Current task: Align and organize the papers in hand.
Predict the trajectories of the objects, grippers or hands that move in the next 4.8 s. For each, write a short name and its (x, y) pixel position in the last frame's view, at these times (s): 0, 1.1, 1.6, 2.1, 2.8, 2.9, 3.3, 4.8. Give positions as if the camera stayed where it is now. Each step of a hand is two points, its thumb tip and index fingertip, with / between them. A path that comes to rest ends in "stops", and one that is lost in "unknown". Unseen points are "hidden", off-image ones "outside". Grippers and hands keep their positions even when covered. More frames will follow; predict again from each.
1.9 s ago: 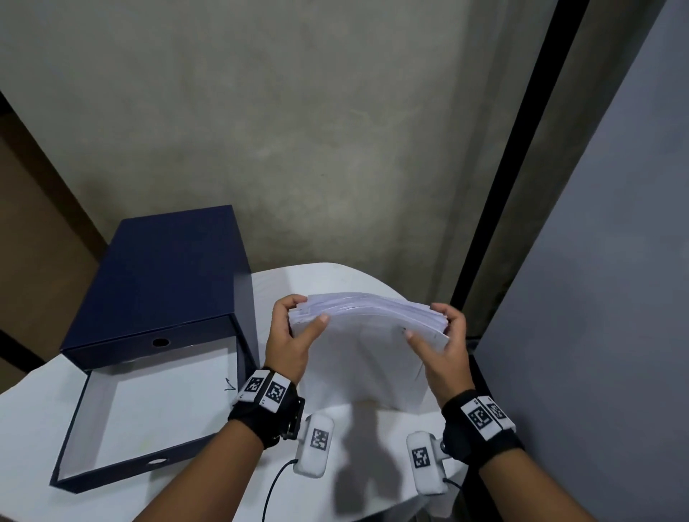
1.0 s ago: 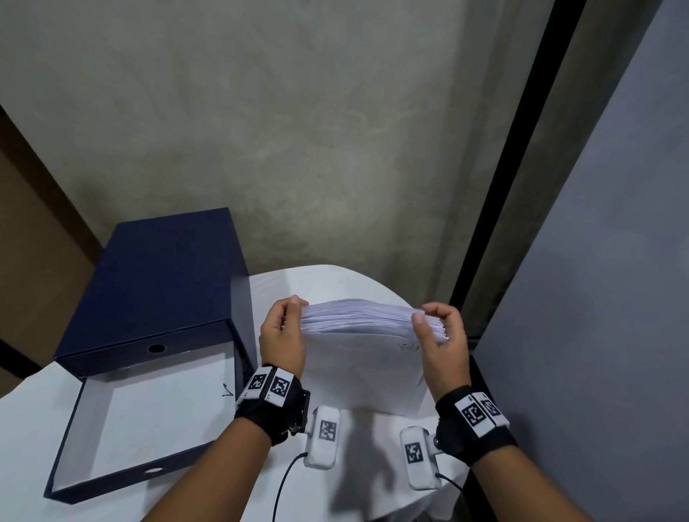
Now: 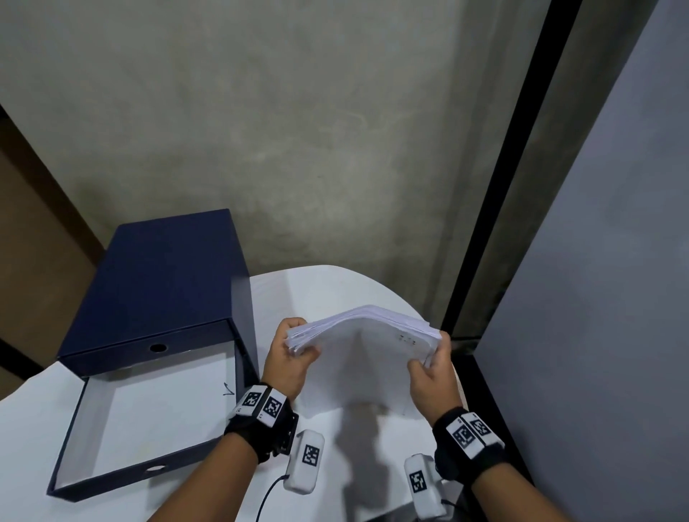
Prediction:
stack of white papers: (362, 353) (379, 352) (381, 357) (380, 376) (381, 375) (381, 375) (380, 375) (395, 374)
left hand: (322, 349)/(309, 328) (340, 331)/(341, 324) (312, 340)/(305, 324) (318, 378)/(316, 371) (311, 344)/(310, 353) (311, 345)/(310, 354) (306, 346)/(308, 357) (323, 389)/(320, 372)
right hand: (416, 360)/(417, 334) (394, 320)/(387, 300) (451, 354)/(453, 333) (439, 386)/(444, 372) (451, 358)/(450, 361) (452, 358)/(451, 362) (459, 358)/(455, 366) (333, 396)/(325, 343)

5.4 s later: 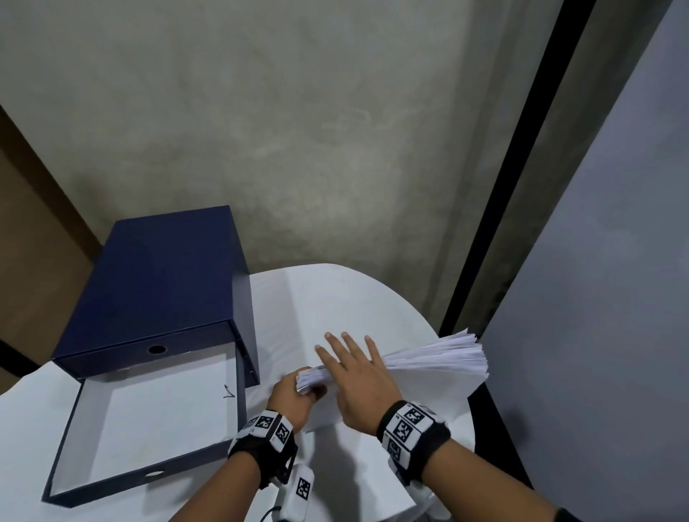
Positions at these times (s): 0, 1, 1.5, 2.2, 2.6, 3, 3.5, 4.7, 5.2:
stack of white papers: (398, 379) (368, 354) (369, 368) (366, 363) (364, 357) (363, 358) (363, 369) (368, 356) (357, 363)
left hand: (322, 390)/(329, 382) (324, 347)/(312, 329) (328, 337)/(315, 324) (330, 342)/(310, 317) (327, 338)/(321, 325) (316, 366)/(319, 345) (319, 371)/(311, 343) (319, 346)/(316, 326) (326, 355)/(322, 336)
right hand: (349, 396)/(323, 351) (411, 356)/(418, 333) (412, 345)/(425, 329) (411, 354)/(429, 327) (412, 350)/(416, 329) (413, 364)/(416, 342) (410, 373)/(419, 343) (300, 379)/(297, 320) (359, 376)/(356, 315)

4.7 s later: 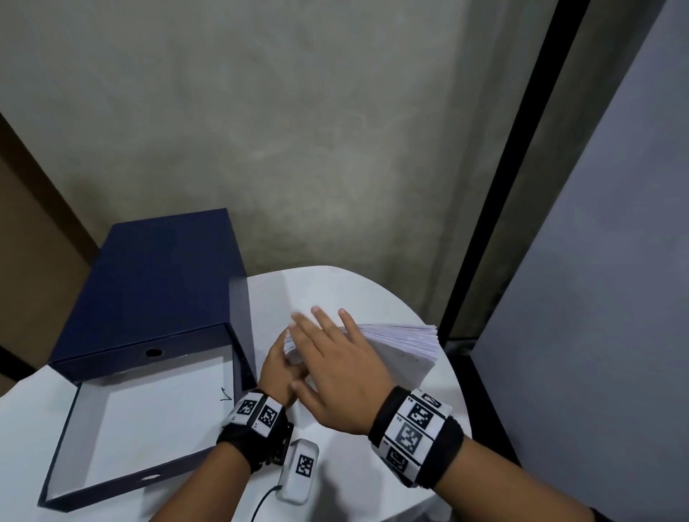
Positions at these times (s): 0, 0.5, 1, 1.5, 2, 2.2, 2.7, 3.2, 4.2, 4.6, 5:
stack of white papers: (364, 357) (353, 365) (359, 367) (355, 345) (355, 359) (357, 355) (356, 360) (358, 364) (373, 364) (378, 351) (381, 378)
left hand: (315, 349)/(311, 329) (322, 357)/(318, 339) (326, 352)/(314, 327) (318, 335)/(304, 318) (321, 360)/(303, 340) (321, 358)/(308, 340) (322, 376)/(310, 357) (326, 382)/(313, 370) (304, 347)/(303, 330) (317, 359)/(309, 347) (317, 372)/(312, 365)
right hand: (296, 381)/(292, 322) (355, 378)/(352, 317) (408, 348)/(406, 330) (398, 338)/(406, 326) (400, 360)/(406, 342) (404, 355)/(406, 338) (400, 372)/(404, 352) (403, 377)/(408, 359) (447, 343)/(482, 313) (437, 360)/(442, 346) (442, 380)/(446, 369)

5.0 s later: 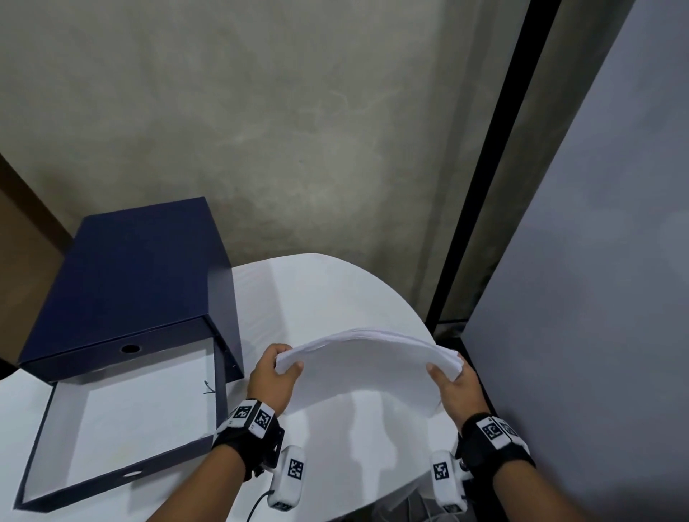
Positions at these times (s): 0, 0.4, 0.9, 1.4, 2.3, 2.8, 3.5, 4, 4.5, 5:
stack of white papers: (366, 365) (364, 362) (364, 359) (364, 359) (364, 368) (363, 364) (358, 345) (342, 329) (345, 337) (340, 340)
left hand: (301, 361)/(295, 355) (290, 336)/(293, 343) (292, 375)/(284, 341) (287, 372)/(291, 348) (297, 381)/(289, 359) (306, 375)/(280, 364) (315, 313)/(312, 278) (298, 309)/(279, 293) (301, 325)/(290, 312) (302, 320)/(288, 306)
right hand: (427, 364)/(431, 353) (435, 344)/(435, 350) (434, 344)/(435, 350) (446, 392)/(450, 354) (443, 391)/(447, 356) (436, 392)/(435, 357) (392, 326)/(374, 311) (384, 314)/(383, 294) (388, 329)/(396, 306) (388, 328)/(389, 314)

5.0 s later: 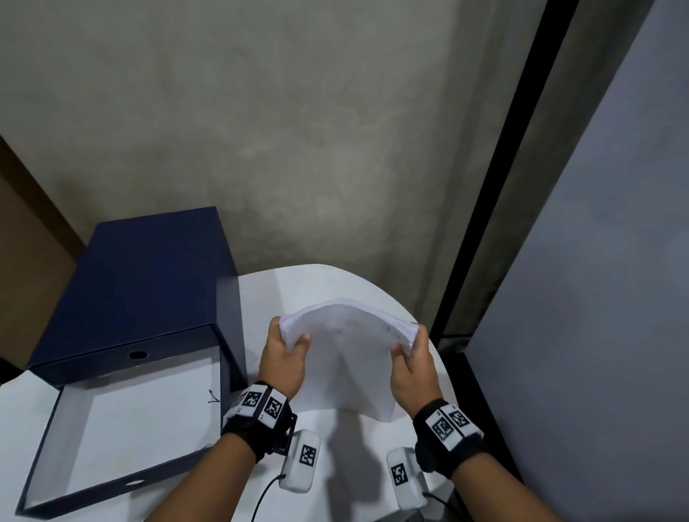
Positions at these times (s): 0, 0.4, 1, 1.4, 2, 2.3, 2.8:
left hand: (310, 331)/(296, 317) (312, 348)/(300, 335) (313, 340)/(288, 320) (306, 343)/(298, 314) (312, 345)/(300, 324) (312, 344)/(297, 323) (307, 333)/(290, 312)
right hand: (395, 342)/(397, 328) (390, 352)/(390, 338) (386, 330)/(391, 297) (277, 367)/(281, 313) (350, 360)/(348, 308) (401, 336)/(400, 307) (388, 332)/(391, 320)

